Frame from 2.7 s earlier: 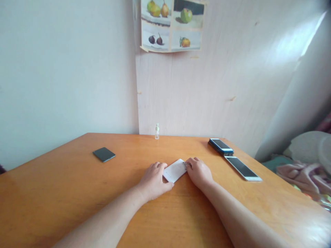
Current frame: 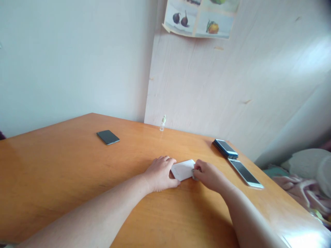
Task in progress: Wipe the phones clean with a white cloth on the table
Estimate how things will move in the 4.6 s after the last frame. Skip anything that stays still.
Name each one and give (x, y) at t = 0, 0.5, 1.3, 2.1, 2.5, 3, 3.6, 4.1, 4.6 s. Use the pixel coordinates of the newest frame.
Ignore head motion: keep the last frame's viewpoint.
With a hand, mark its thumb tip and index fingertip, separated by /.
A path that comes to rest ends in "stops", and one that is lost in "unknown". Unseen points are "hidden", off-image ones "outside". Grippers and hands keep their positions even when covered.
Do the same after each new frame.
small white cloth: (194, 173) (195, 169) (183, 170) (183, 163) (193, 162) (193, 163) (182, 171) (182, 176) (187, 177)
left hand: (179, 184)/(177, 167) (179, 184)/(177, 166) (179, 183)/(176, 167) (179, 183)/(176, 159) (180, 185)/(176, 157) (179, 185)/(176, 159) (179, 183)/(177, 161) (179, 183)/(177, 166) (179, 183)/(176, 167)
right hand: (197, 173)/(196, 174) (196, 169)/(195, 171) (185, 170)/(182, 170) (186, 166)/(180, 165) (193, 163)/(189, 163) (195, 166)/(189, 166) (187, 172)/(182, 172) (186, 178)/(183, 177) (191, 175)/(188, 175)

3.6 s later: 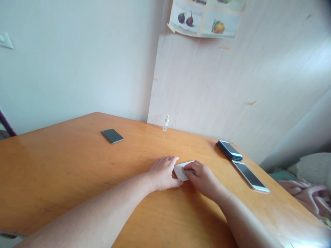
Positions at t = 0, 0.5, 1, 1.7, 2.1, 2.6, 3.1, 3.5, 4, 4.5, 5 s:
white smartphone: (183, 169) (183, 167) (185, 170) (187, 170) (187, 170) (185, 171) (188, 166) (191, 166) (191, 165) (186, 168) (187, 167)
small white cloth: (185, 171) (185, 176) (190, 178) (198, 168) (195, 165) (188, 164) (177, 165) (177, 165) (177, 166) (189, 166) (192, 168)
right hand: (190, 172)/(185, 172) (189, 178)/(186, 177) (194, 175)/(191, 176) (199, 168)/(196, 168) (196, 166)/(192, 165) (191, 167)/(186, 164) (184, 174)/(176, 165) (180, 179)/(170, 172) (181, 180)/(173, 172) (185, 178)/(185, 171) (189, 179)/(188, 177)

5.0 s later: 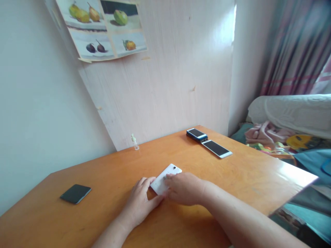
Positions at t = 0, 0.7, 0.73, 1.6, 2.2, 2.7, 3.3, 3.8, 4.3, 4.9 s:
white smartphone: (164, 178) (164, 179) (163, 178) (161, 173) (157, 175) (159, 173) (167, 165) (161, 172) (162, 174) (159, 175)
small white cloth: (166, 179) (172, 170) (172, 169) (169, 157) (161, 161) (163, 159) (150, 175) (173, 156) (170, 161) (163, 168)
left hand: (162, 196)/(159, 181) (161, 193)/(159, 182) (160, 192)/(159, 183) (152, 182)/(155, 181) (151, 181)/(153, 184) stops
right hand: (165, 193)/(168, 188) (168, 184)/(173, 181) (166, 188)/(170, 185) (168, 168)/(165, 162) (163, 174)/(159, 164) (165, 170)/(160, 161) (156, 186)/(148, 174) (176, 152)/(175, 148) (170, 155)/(170, 155) (159, 165)/(161, 166)

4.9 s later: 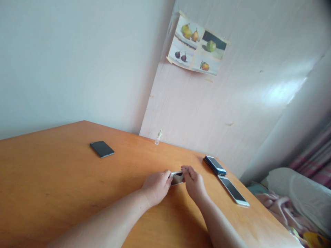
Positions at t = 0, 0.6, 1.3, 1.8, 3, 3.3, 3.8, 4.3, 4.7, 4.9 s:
white smartphone: (178, 178) (187, 173) (178, 179) (175, 179) (178, 175) (175, 175) (174, 174) (173, 173) (172, 174) (177, 180)
small white cloth: (183, 174) (171, 181) (182, 174) (178, 179) (186, 181) (186, 179) (183, 179) (183, 180) (183, 180) (184, 175)
left hand: (172, 178)/(168, 182) (171, 178)/(171, 184) (171, 179)/(169, 183) (172, 179)/(170, 184) (169, 176)/(166, 182) (169, 174)/(168, 177) (174, 188)/(168, 166) (170, 185)/(167, 166) (169, 187)/(166, 172) (170, 194)/(167, 179)
right hand: (183, 169)/(180, 171) (174, 173)/(169, 174) (182, 169)/(179, 174) (180, 171)/(178, 178) (189, 177)/(190, 183) (189, 172)/(186, 172) (185, 175)/(181, 174) (186, 178)/(182, 174) (188, 176)/(185, 174) (190, 173)/(187, 171)

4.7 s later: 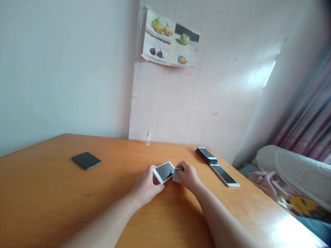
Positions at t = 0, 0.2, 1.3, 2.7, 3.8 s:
white smartphone: (164, 172) (169, 178) (169, 179) (165, 180) (170, 179)
small white cloth: (176, 176) (177, 171) (172, 172) (168, 181) (180, 176)
left hand: (162, 186)/(158, 171) (164, 193)/(160, 178) (164, 192)/(160, 173) (165, 194)/(160, 173) (164, 190)/(161, 176)
right hand: (180, 171)/(177, 170) (182, 168)/(179, 166) (175, 173)/(171, 172) (171, 183)/(171, 184) (182, 176)/(183, 179)

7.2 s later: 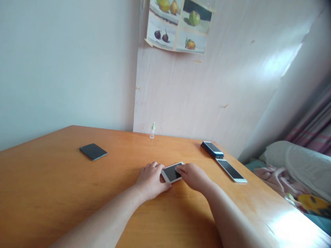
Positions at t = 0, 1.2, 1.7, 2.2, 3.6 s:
small white cloth: (177, 169) (188, 171) (179, 174) (177, 165) (176, 167)
left hand: (170, 186)/(166, 172) (170, 185)/(166, 171) (170, 185)/(165, 169) (169, 184)/(164, 165) (168, 184)/(166, 172)
right hand: (180, 172)/(180, 178) (190, 170)/(193, 173) (182, 175)/(183, 177) (178, 164)/(179, 166) (177, 168)/(178, 168)

